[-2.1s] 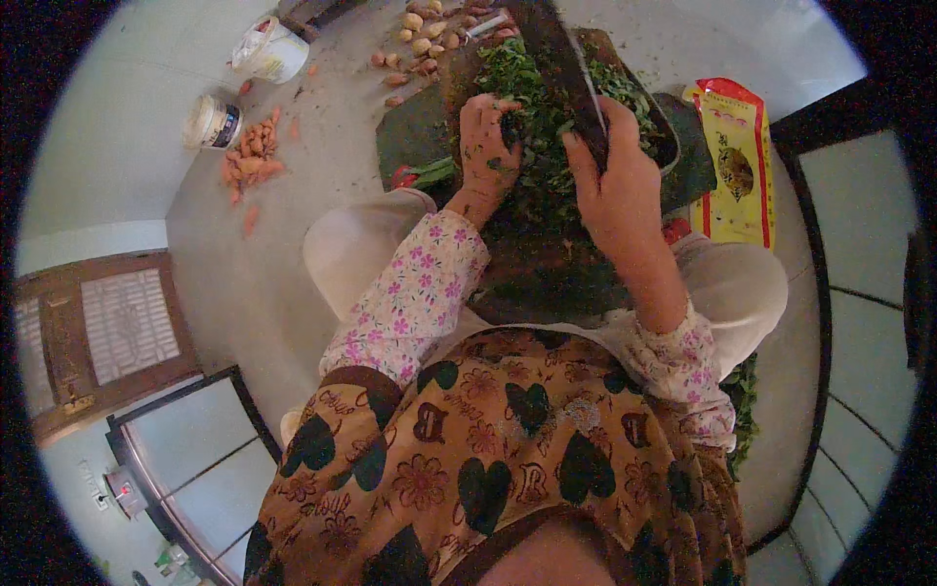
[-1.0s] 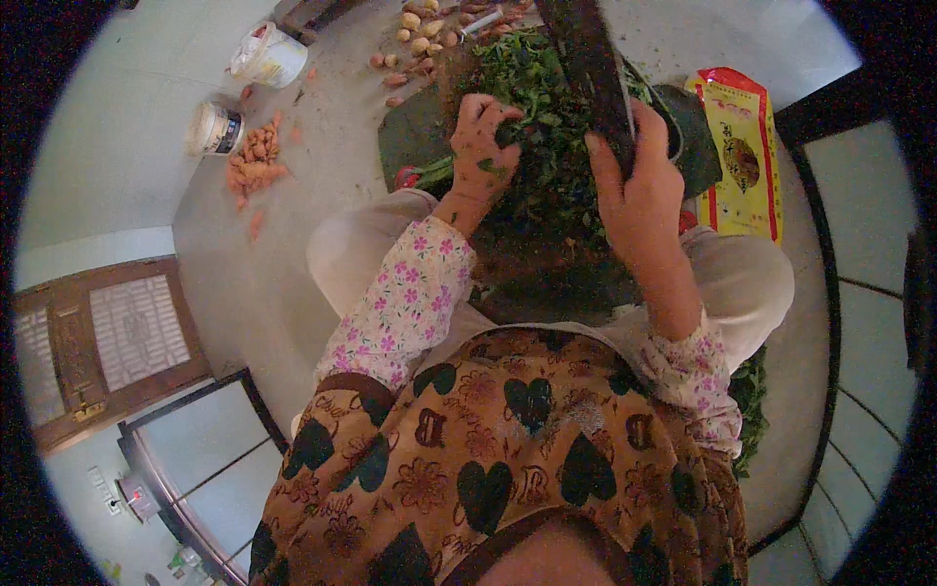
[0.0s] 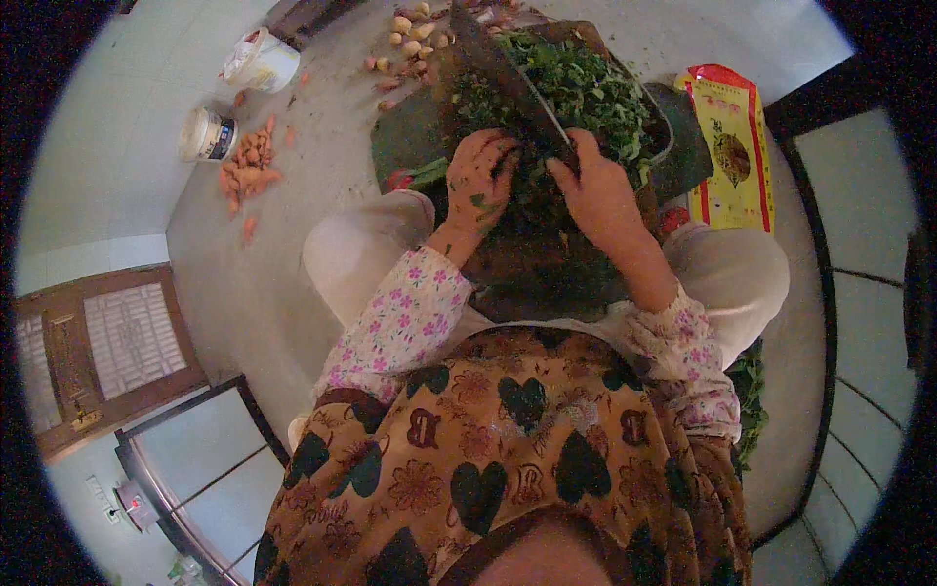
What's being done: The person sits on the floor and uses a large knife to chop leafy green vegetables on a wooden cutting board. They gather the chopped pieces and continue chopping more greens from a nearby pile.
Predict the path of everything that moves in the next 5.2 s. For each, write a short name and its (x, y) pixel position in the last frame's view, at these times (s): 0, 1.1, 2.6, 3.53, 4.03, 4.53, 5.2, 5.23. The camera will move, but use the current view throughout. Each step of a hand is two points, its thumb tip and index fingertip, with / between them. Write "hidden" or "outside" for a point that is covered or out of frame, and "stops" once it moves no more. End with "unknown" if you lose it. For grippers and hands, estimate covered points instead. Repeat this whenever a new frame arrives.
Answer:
large dark cleaver: (512, 85) (676, 75) (592, 53) (530, 60) (601, 16) outside outside outside
pile of chopped leafy greens: (559, 111) (562, 125) (537, 129) (522, 136) (537, 134) (552, 131) (541, 126) (543, 124)
left hand: (512, 166)/(513, 143) (525, 113)/(514, 91) (535, 114)/(525, 71) (496, 166)/(506, 142) (500, 133)/(506, 96) (531, 133)/(543, 109) (518, 127)/(525, 107) (517, 128)/(524, 107)
right hand: (553, 164)/(568, 138) (636, 154)/(671, 126) (603, 151)/(628, 127) (559, 150)/(582, 115) (609, 113)/(641, 77) (624, 116)/(653, 99) (594, 99)/(623, 69) (590, 106)/(620, 76)

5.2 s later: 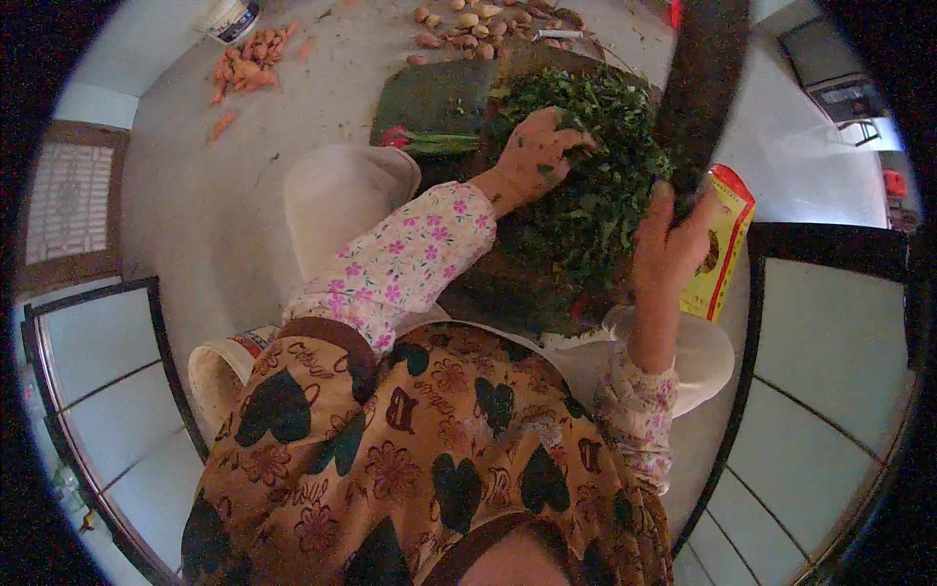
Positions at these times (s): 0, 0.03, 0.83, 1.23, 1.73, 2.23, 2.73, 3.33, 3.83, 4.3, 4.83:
large dark cleaver: (703, 88) (733, 91) (665, 109) (663, 125) (676, 147) (726, 120) (586, 101) (702, 120) (645, 108) (625, 112) (646, 131)
pile of chopped leafy greens: (589, 167) (592, 167) (585, 173) (571, 170) (582, 151) (594, 148) (593, 142) (612, 152) (616, 147) (608, 143) (605, 149)
left hand: (567, 157)/(585, 144) (565, 157)/(584, 144) (553, 171)/(572, 163) (526, 228)/(525, 158) (588, 256)/(625, 204) (589, 129)/(560, 94) (555, 136)/(541, 101) (612, 147)/(605, 101) (604, 116)/(592, 92) (565, 158)/(569, 130) (541, 181)/(553, 149)
right hand: (664, 183)/(697, 172) (659, 186)/(691, 176) (613, 199)/(645, 182) (637, 221)/(665, 205) (645, 230)/(668, 221) (647, 191)/(681, 180) (596, 177)/(622, 162) (651, 192)/(684, 181) (641, 182)/(669, 174) (611, 189)/(638, 174) (601, 192)/(631, 174)

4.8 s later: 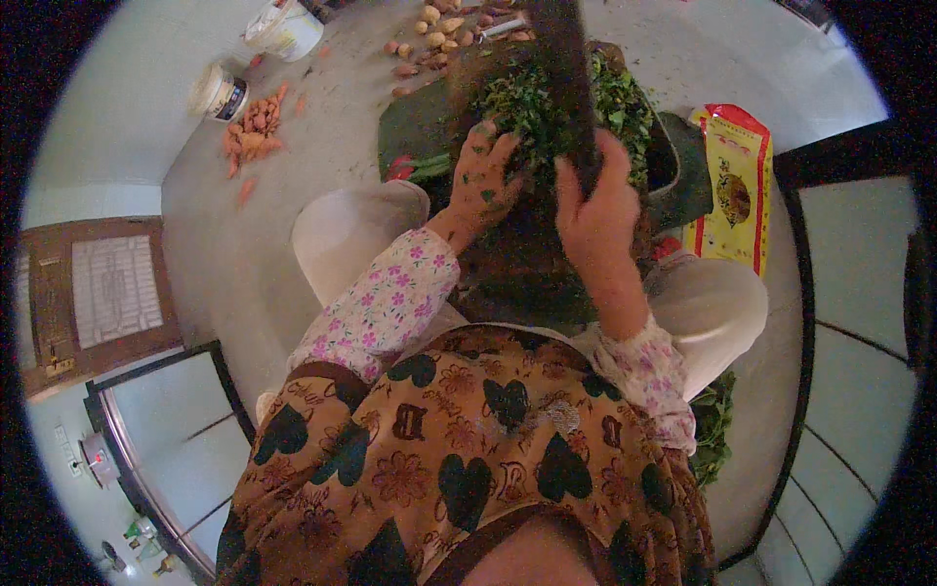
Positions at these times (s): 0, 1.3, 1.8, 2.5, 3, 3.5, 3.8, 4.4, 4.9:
large dark cleaver: (567, 81) (513, 77) (660, 66) (629, 71) (562, 68) (507, 80) (489, 106) (611, 73) (603, 74)
left hand: (508, 172)/(504, 137) (484, 162)/(493, 120) (528, 136)/(550, 110) (496, 114)/(492, 80) (504, 153)/(523, 125) (497, 163)/(516, 142) (483, 154)/(486, 125) (569, 223)/(576, 172) (559, 82)/(546, 49)
right hand: (545, 160)/(573, 131) (553, 166)/(574, 140) (624, 136)/(656, 119) (588, 142)/(615, 117) (570, 146)/(597, 123) (542, 167)/(560, 145) (536, 179)/(551, 156) (601, 154)/(624, 131) (611, 150)/(632, 133)

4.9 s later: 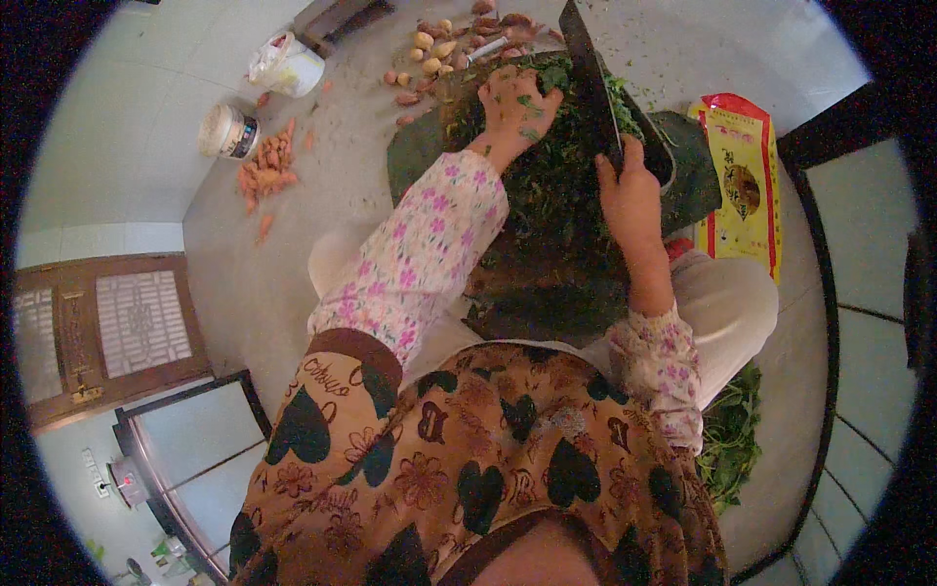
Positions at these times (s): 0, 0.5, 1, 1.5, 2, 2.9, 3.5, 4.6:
large dark cleaver: (591, 85) (614, 81) (564, 85) (520, 93) (556, 91) (530, 102) (545, 104) (582, 100)
pile of chopped leafy greens: (561, 144) (563, 156) (539, 144) (555, 128) (545, 141) (556, 127) (554, 134) (545, 136)
left hand: (557, 97)/(540, 65) (564, 107)/(553, 74) (528, 163)/(539, 136) (519, 174)/(525, 146) (496, 109)/(486, 85) (508, 166)/(519, 137) (504, 184)/(517, 158) (544, 132)/(556, 112)
right hand: (607, 160)/(628, 141) (614, 158)/(636, 138) (579, 170)/(606, 142) (552, 175)/(568, 154) (570, 171)/(591, 144) (559, 181)/(580, 155) (553, 187)/(573, 156) (597, 179)/(620, 155)

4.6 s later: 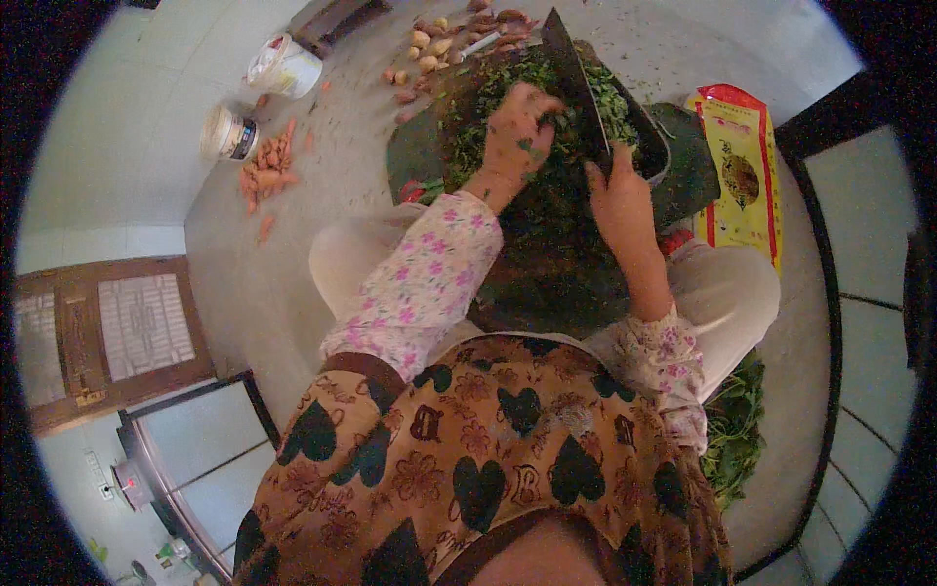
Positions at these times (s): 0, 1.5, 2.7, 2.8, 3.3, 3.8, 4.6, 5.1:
large dark cleaver: (577, 88) (573, 81) (619, 72) (580, 77) (562, 81) (556, 79) (614, 67) (612, 71)
pile of chopped leafy greens: (542, 125) (546, 137) (553, 129) (551, 131) (554, 127) (550, 119) (567, 135) (567, 139)
left hand: (540, 121)/(552, 101) (522, 142)/(526, 119) (532, 141)/(534, 92) (539, 124)/(535, 78) (516, 123)/(494, 91) (499, 118)/(484, 91) (547, 91)/(548, 62) (555, 122)/(557, 91)
right hand: (593, 165)/(615, 141) (577, 160)/(604, 131) (605, 143)/(632, 121) (596, 147)/(619, 124) (569, 149)/(588, 124) (563, 149)/(584, 122) (626, 134)/(649, 120) (617, 136)/(641, 121)

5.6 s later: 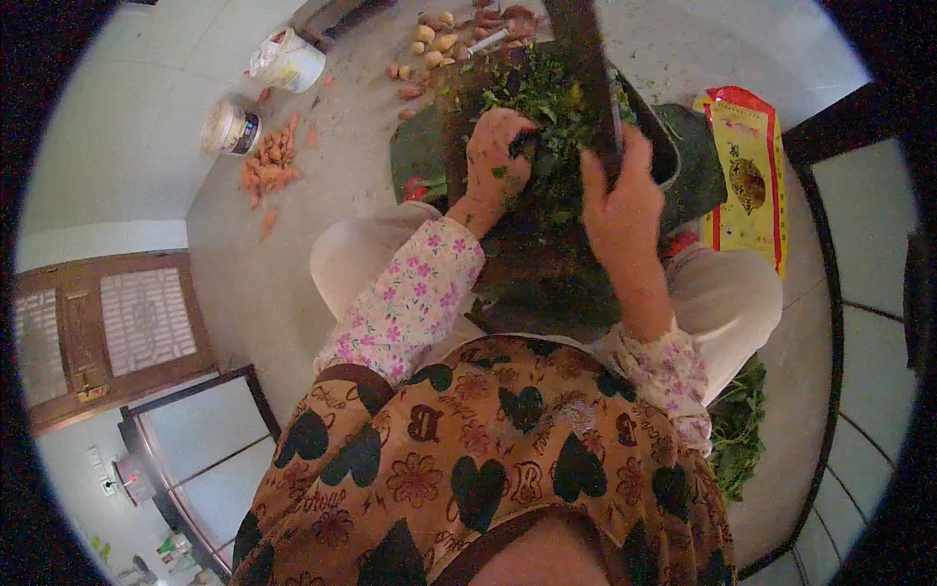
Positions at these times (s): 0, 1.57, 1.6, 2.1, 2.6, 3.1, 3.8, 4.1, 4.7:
large dark cleaver: (584, 76) (545, 88) (548, 90) (651, 78) (598, 78) (535, 86) (497, 114) (491, 118) (540, 98)
pile of chopped leafy greens: (553, 125) (540, 118) (536, 120) (564, 144) (558, 147) (535, 122) (543, 127) stops
left hand: (523, 144)/(529, 124) (550, 225)/(564, 186) (545, 213)/(560, 179) (561, 97)/(554, 62) (564, 118)/(550, 81) (508, 167)/(511, 147) (502, 184)/(511, 168) (500, 189)/(505, 169) (510, 142)/(501, 117)
right hand: (582, 153)/(609, 126) (576, 175)/(595, 151) (581, 172)/(601, 147) (638, 145)/(665, 126) (608, 154)/(634, 133) (561, 175)/(581, 142) (541, 199)/(554, 173) (531, 193)/(546, 162) (559, 186)/(581, 157)

